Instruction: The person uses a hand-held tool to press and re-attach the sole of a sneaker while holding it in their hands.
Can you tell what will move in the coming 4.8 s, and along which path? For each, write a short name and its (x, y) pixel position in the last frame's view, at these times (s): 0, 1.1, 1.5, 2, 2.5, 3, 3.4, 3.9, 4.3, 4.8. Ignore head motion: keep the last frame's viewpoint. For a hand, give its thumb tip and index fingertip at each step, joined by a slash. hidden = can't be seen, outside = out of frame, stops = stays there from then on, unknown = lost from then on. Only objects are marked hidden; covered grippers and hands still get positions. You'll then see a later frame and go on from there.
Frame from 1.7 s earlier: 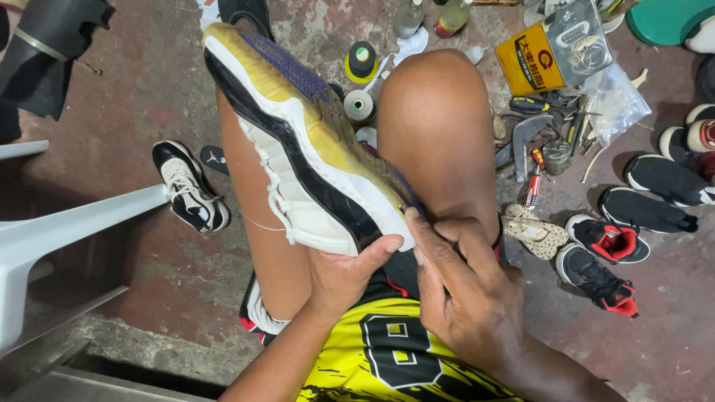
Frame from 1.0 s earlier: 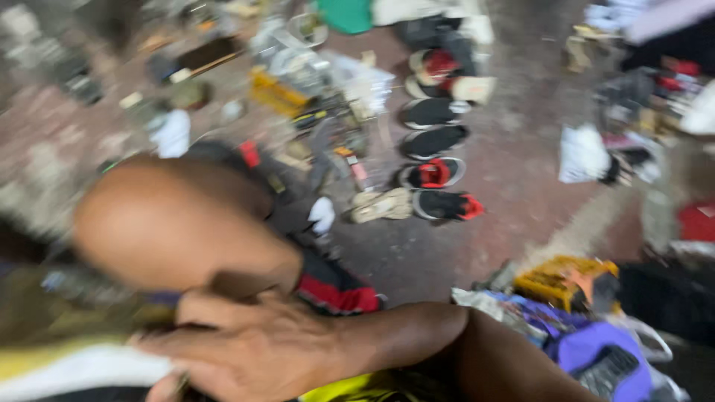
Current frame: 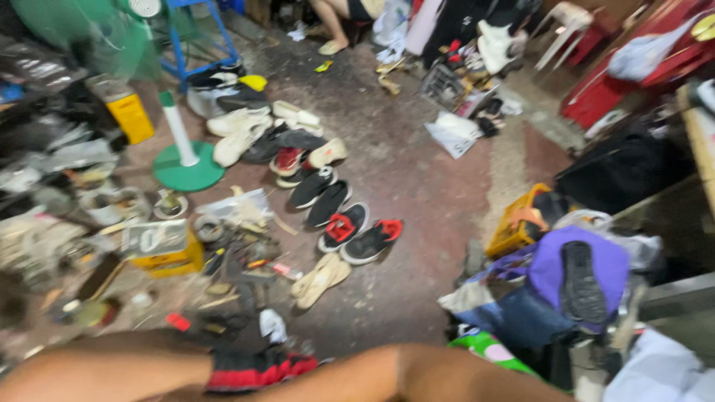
left hand: (177, 359)/(132, 373) outside outside outside outside outside outside outside stops

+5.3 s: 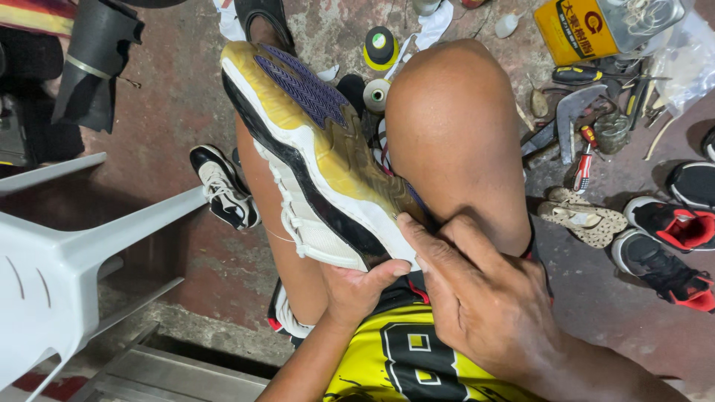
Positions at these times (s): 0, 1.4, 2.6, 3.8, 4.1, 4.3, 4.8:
white and black sneaker with yellow-purple sole: (317, 163) (323, 164) (327, 172) (303, 182) (323, 197) (329, 218) (364, 239)
wooden-handled awl: (422, 248) (444, 263) (435, 247) (487, 230) (518, 226) (512, 194) (529, 156)
left hand: (405, 266)/(378, 222) (394, 271)/(370, 221) (394, 276)/(373, 218) (416, 301)/(377, 222) (436, 292)/(414, 249) (436, 327)/(423, 276) (286, 191)/(249, 145)
right hand: (431, 266)/(409, 218) (429, 258)/(408, 221) (422, 246)/(392, 213) (428, 285)/(461, 217) (448, 292)/(481, 217) (455, 271)/(480, 194) (498, 260)/(496, 155)

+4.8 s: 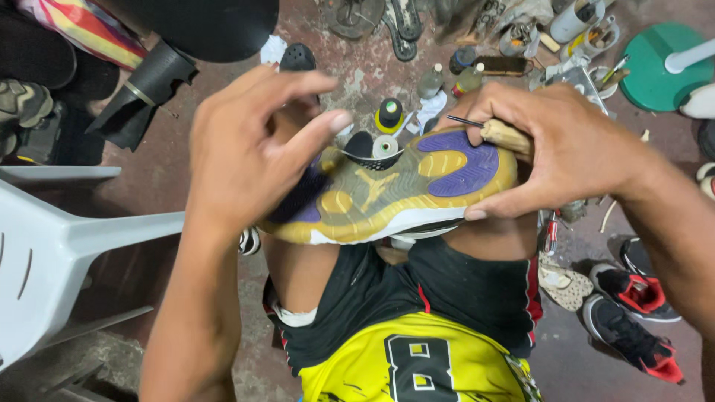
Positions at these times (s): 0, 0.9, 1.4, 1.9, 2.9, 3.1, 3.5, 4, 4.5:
white and black sneaker with yellow-purple sole: (380, 192) (415, 231) (393, 193) (385, 186) (390, 186) (390, 187) (390, 187) (388, 193) (388, 199)
wooden-handled awl: (499, 134) (464, 128) (464, 241) (448, 261) (453, 248) (450, 244) (446, 234) stops
left hand: (343, 125)/(327, 90) (412, 196)/(446, 187) (372, 179)/(383, 156) (361, 187)/(370, 159) (390, 180)/(375, 150) (390, 179)/(378, 154) (388, 176)/(381, 160) (381, 175)/(377, 165) (381, 176)/(375, 164)
right hand: (477, 213)/(479, 134) (461, 201)/(440, 133) (455, 241)/(443, 220) (439, 256)/(430, 232) (450, 250)/(437, 216) (448, 242)/(436, 214) (447, 232)/(435, 204) stops

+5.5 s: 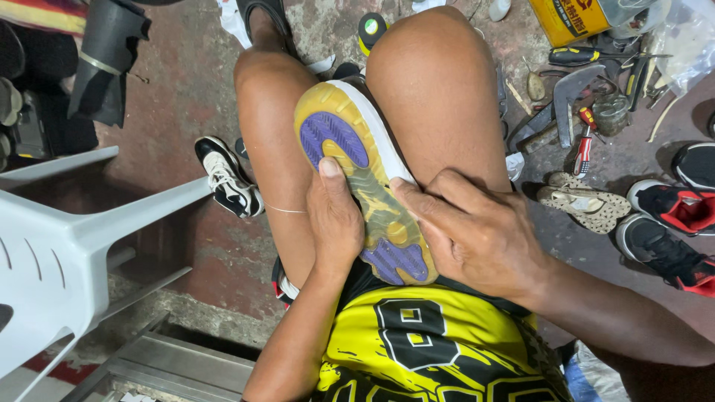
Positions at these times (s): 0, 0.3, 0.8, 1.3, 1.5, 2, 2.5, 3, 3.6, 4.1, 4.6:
white and black sneaker with yellow-purple sole: (366, 181) (366, 179) (362, 177) (362, 176) (362, 176) (362, 179) (362, 176) (361, 178) (361, 177) (353, 179) (331, 155)
wooden-handled awl: (416, 210) (461, 221) (438, 227) (432, 224) (430, 222) (426, 219) hidden hidden hidden (476, 199) (484, 191)
left hand: (327, 161)/(350, 146) (322, 163)/(345, 139) (327, 163)/(333, 128) (331, 160)/(336, 131) (328, 158)/(335, 131) (322, 160)/(341, 135) (326, 158)/(336, 133) (325, 157)/(337, 134) (325, 157)/(339, 136) (295, 161)/(325, 131) (240, 180)/(289, 148)
right hand: (428, 218)/(399, 186) (440, 213)/(421, 183) (441, 230)/(415, 190) (431, 217)/(406, 180) (428, 215)/(404, 179) (431, 223)/(407, 185) (429, 220)/(403, 183) (425, 217)/(400, 180) (422, 207)/(397, 174) (449, 204)/(432, 173) (428, 226)/(457, 173)

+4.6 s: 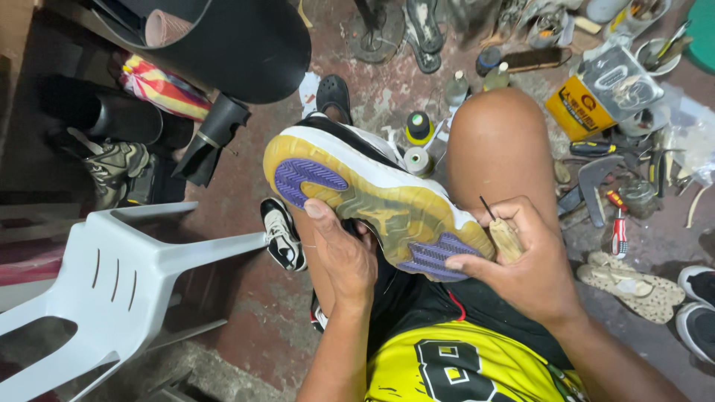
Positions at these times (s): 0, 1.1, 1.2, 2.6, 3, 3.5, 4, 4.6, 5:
white and black sneaker with yellow-purple sole: (378, 195) (456, 210) (443, 187) (383, 181) (381, 184) stops
wooden-handled awl: (503, 236) (531, 78) (540, 59) (458, 254) (445, 252) (446, 249) (440, 246) (431, 234) (429, 233)
left hand: (306, 206)/(343, 190) (397, 228)/(425, 216) (383, 226)/(412, 201) (410, 258)/(403, 221) (408, 256)/(403, 224) (405, 258)/(400, 222) (406, 261)/(402, 226) stops
right hand: (453, 263)/(480, 219) (507, 147)/(497, 88) (486, 100)/(516, 44) (450, 253)/(435, 219) (443, 255)/(426, 218) (443, 250)/(427, 216) (441, 248)/(423, 214) stops

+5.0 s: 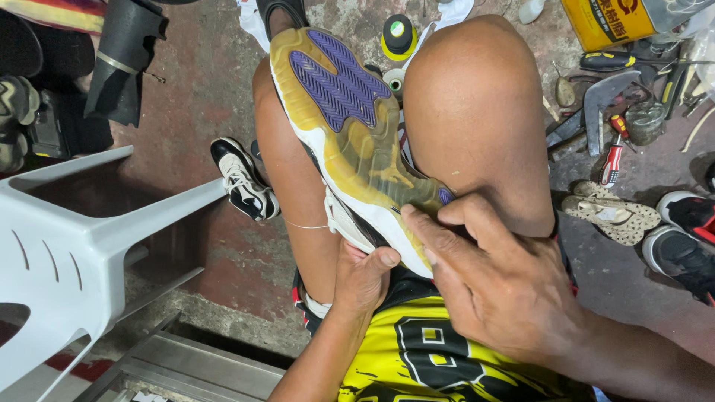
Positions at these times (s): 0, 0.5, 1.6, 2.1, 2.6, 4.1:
wooden-handled awl: (425, 240) (436, 233) (438, 239) (435, 233) (434, 231) (500, 241)
left hand: (395, 255)/(391, 210) (395, 258)/(389, 206) (389, 263)/(385, 204) (387, 261)/(387, 207) (383, 262)/(380, 202) (381, 199)/(375, 164)
right hand: (440, 261)/(411, 214) (438, 250)/(406, 212) (445, 271)/(417, 222) (436, 259)/(406, 216) (434, 233)/(401, 208) (481, 231)/(458, 190)

